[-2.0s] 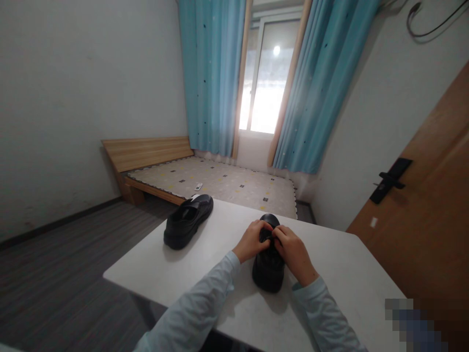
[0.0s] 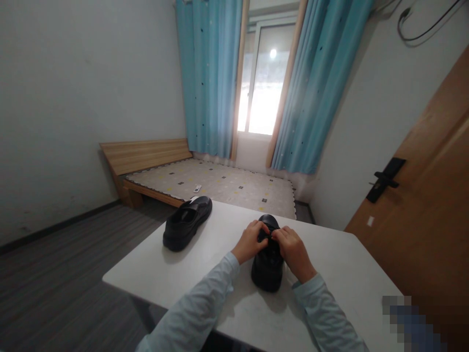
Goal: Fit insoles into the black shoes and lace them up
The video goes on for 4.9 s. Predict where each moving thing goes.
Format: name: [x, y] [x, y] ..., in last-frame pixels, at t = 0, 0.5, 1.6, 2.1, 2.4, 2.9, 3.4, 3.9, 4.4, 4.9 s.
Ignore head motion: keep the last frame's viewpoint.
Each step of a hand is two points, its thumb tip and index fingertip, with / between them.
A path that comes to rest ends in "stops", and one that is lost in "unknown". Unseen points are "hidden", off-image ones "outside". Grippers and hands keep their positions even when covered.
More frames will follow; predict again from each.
black shoelace: [270, 236] [270, 234] [269, 235] [273, 239] [275, 236] [281, 235] [284, 256] [278, 241] [278, 239] [276, 236]
right hand: [275, 236]/[272, 241] [276, 236]/[271, 238] [274, 240]/[271, 239] [273, 235]/[276, 240] [276, 233]/[276, 238] [289, 227]/[288, 226] [301, 222]/[298, 231] [275, 233]/[277, 236] stops

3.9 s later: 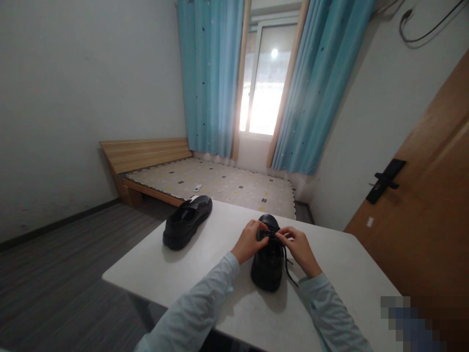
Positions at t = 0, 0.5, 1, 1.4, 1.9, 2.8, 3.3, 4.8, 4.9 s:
right hand: [276, 232]/[277, 235] [274, 231]/[277, 234] [275, 230]/[278, 235] [276, 228]/[279, 234] [277, 228]/[280, 234] [283, 232]/[286, 226] [289, 225]/[291, 224] [277, 235]/[277, 229] [277, 235]/[277, 229]

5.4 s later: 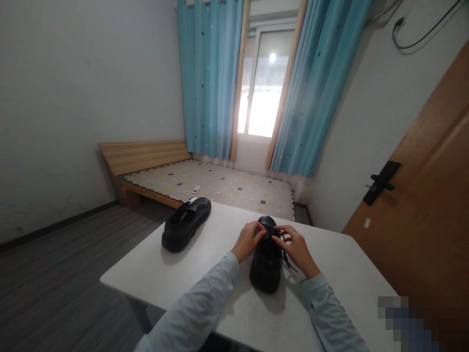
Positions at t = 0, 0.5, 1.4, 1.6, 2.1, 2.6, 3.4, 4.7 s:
left hand: [264, 232]/[264, 232] [262, 230]/[263, 231] [268, 235]/[266, 234] [266, 232]/[265, 233] [267, 233]/[264, 232] [268, 234]/[262, 231] [267, 232]/[263, 231] [268, 241]/[265, 225]
right hand: [274, 237]/[274, 230] [274, 236]/[271, 227] [275, 236]/[272, 229] [275, 236]/[273, 230] [275, 236]/[275, 232] [276, 236]/[279, 238] [275, 236]/[279, 240] [276, 233]/[278, 235]

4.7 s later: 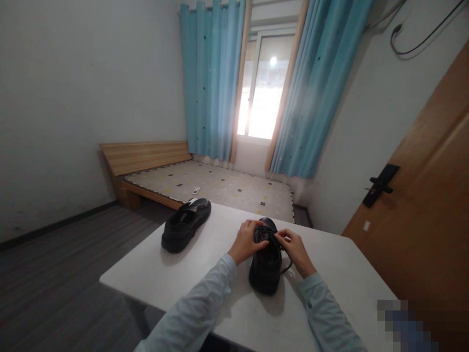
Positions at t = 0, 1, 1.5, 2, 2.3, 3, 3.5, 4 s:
black shoelace: [276, 237] [277, 236] [279, 236] [281, 234] [283, 233] [286, 227] [284, 244] [267, 232]
left hand: [267, 243]/[264, 226] [264, 244]/[265, 228] [264, 244]/[267, 230] [264, 243]/[266, 231] [264, 243]/[266, 231] [264, 243]/[267, 231] [262, 232]/[265, 232] [263, 232]/[262, 232]
right hand: [274, 235]/[276, 237] [275, 235]/[278, 231] [280, 233]/[282, 230] [287, 228]/[288, 227] [299, 225]/[299, 224] [306, 223]/[307, 223] [281, 232]/[282, 228] [269, 241]/[269, 229]

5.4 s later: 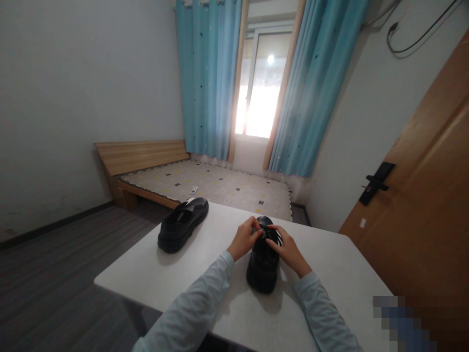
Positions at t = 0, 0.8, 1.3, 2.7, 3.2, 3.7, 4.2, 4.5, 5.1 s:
black shoelace: [262, 230] [262, 229] [260, 226] [255, 223] [254, 224] [256, 221] [275, 232] stops
left hand: [262, 231]/[259, 231] [261, 230]/[259, 229] [256, 230]/[260, 228] [250, 218]/[248, 220] [250, 217]/[248, 218] [249, 217]/[248, 217] [250, 217]/[253, 221] [261, 231]/[261, 220] [262, 241]/[264, 222]
right hand: [268, 239]/[268, 228] [267, 239]/[266, 228] [268, 237]/[268, 227] [269, 237]/[272, 227] [269, 237]/[272, 227] [271, 236]/[273, 228] [278, 232]/[276, 233] [276, 231]/[276, 233] [274, 229]/[275, 232]

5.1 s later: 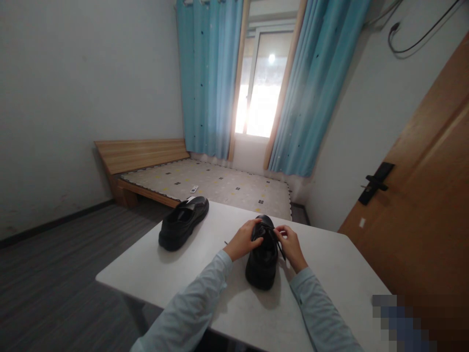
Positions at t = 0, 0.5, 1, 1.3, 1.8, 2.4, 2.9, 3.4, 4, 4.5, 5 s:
right hand: [274, 228]/[275, 231] [275, 226]/[276, 229] [278, 227]/[282, 223] [282, 225]/[287, 222] [288, 224]/[292, 220] [287, 224]/[292, 222] [282, 234]/[285, 232] [298, 231]/[300, 234] [302, 237]/[297, 219] [276, 234]/[276, 221] [269, 239]/[270, 223]

